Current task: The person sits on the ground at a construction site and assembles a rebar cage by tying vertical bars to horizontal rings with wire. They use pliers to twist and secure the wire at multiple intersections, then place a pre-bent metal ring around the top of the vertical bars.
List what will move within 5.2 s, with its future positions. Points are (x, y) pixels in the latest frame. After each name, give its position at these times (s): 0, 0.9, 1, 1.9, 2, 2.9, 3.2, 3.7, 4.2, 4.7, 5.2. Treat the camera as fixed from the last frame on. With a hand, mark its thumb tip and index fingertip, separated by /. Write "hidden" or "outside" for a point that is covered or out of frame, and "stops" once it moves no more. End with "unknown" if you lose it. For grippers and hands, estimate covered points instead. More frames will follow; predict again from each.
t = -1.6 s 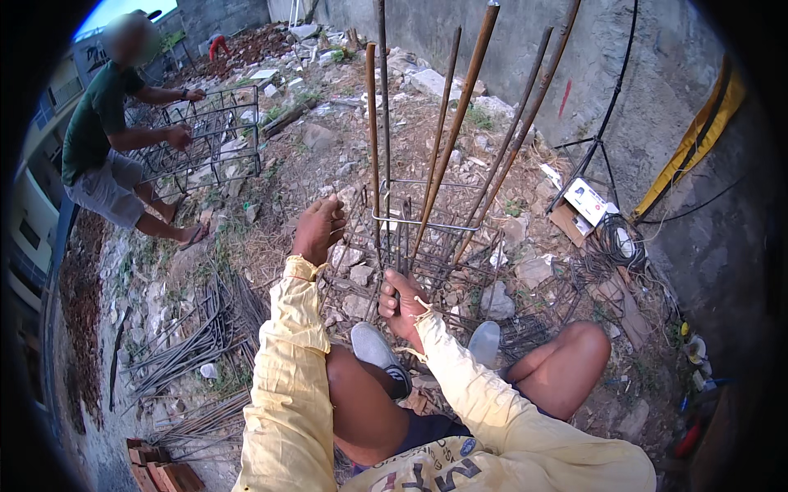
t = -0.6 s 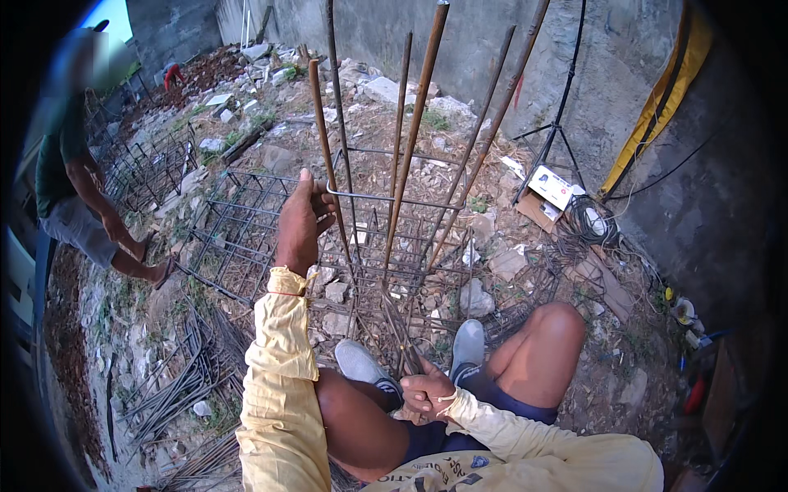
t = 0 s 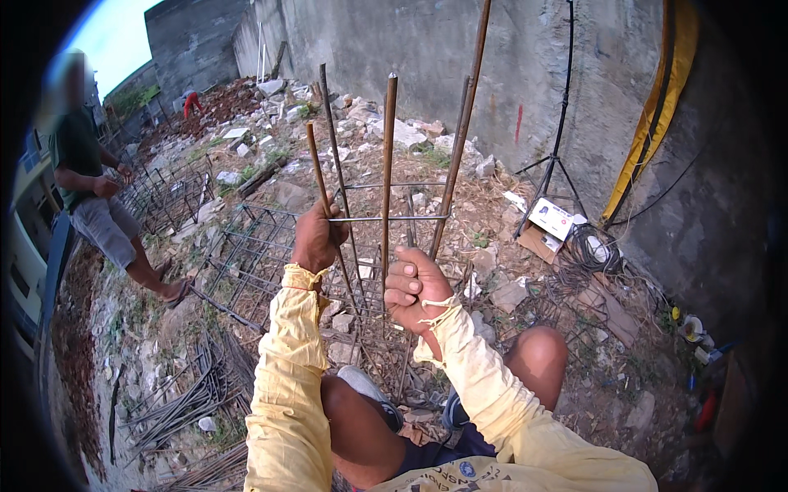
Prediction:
rectangular steel rebar ring: (389, 202) (389, 101) (390, 98) (387, 64) (389, 66) (384, 86) (379, 92) (376, 98) (376, 110) (381, 114) (381, 128)
long-handled tying pliers: (410, 236) (435, 113) (433, 112) (422, 51) (420, 50) (560, 42) (520, 46) (535, 56) (533, 51) (538, 59) (533, 74)
left hand: (324, 190)/(327, 205) (309, 100)/(303, 118) (309, 92)/(303, 109) (312, 43)/(306, 51) (311, 46)/(304, 54) (314, 70)/(311, 86) (303, 68)/(313, 82) (299, 78)/(311, 84) (301, 99)/(309, 110) (306, 114)/(296, 140) (306, 134)/(310, 145)
right hand: (401, 246)/(407, 257) (421, 129)/(423, 152) (420, 130)/(423, 152) (381, 128)/(419, 132) (376, 124)/(416, 129) (499, 88)/(510, 89) (462, 88)/(465, 89) (461, 92)/(471, 95) (456, 99)/(464, 98) (463, 98)/(472, 99) (466, 109)/(470, 106)

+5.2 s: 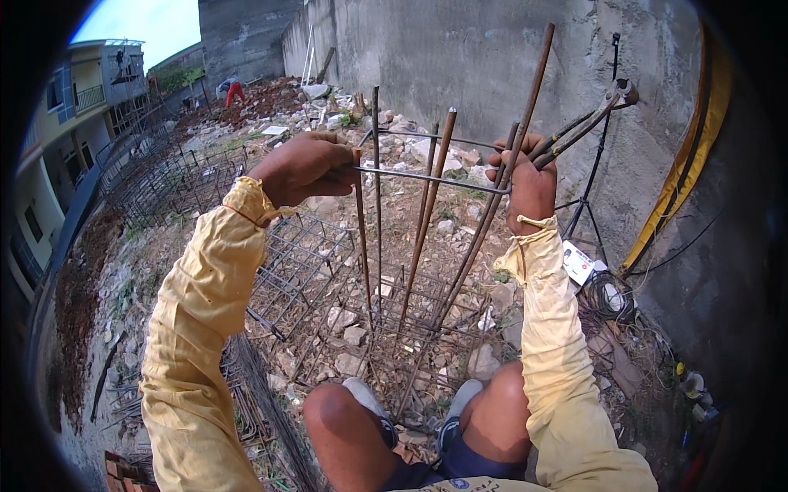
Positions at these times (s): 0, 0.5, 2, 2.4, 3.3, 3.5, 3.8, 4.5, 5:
rectangular steel rebar ring: (431, 157) (422, 169) (431, 157) (431, 162) (431, 178) (424, 227) (421, 253) (414, 274) (413, 272)
long-handled tying pliers: (580, 125) (571, 164) (586, 143) (579, 137) (572, 161) (542, 217) (529, 248) (566, 274) (442, 254)
left hand: (358, 150)/(359, 162) (330, 115)/(335, 124) (411, 120)/(438, 141) (401, 118)/(435, 145) (365, 149)/(388, 142) (370, 190)/(389, 182) (371, 220)/(386, 211) (370, 237)/(377, 230) (375, 238)/(383, 233)
right hand: (513, 150)/(517, 148) (502, 168)/(502, 162) (501, 135)/(499, 133) (501, 144)/(496, 146) (496, 172)/(489, 171) (481, 221)/(475, 216) (470, 248)/(466, 242) (513, 289)/(506, 298) (408, 283)/(413, 307)

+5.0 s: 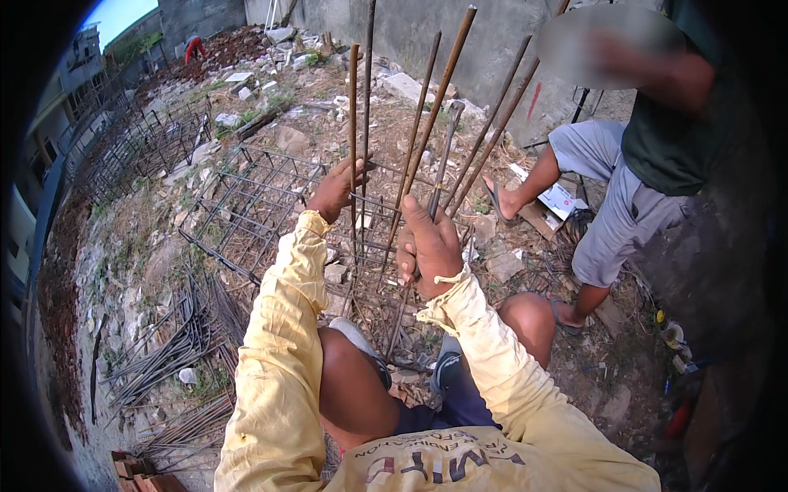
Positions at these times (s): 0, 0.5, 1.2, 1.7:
rectangular steel rebar ring: (404, 197) (406, 220) (405, 215) (414, 224)
long-handled tying pliers: (443, 170) (381, 186) (371, 200) (381, 212)
left hand: (362, 160)/(370, 157) (356, 177)/(363, 169) (348, 190)/(358, 188) (348, 190)/(354, 195)
right hand: (407, 201)/(412, 229) (351, 236)/(364, 246) (350, 218)/(355, 240) (355, 204)/(344, 238)

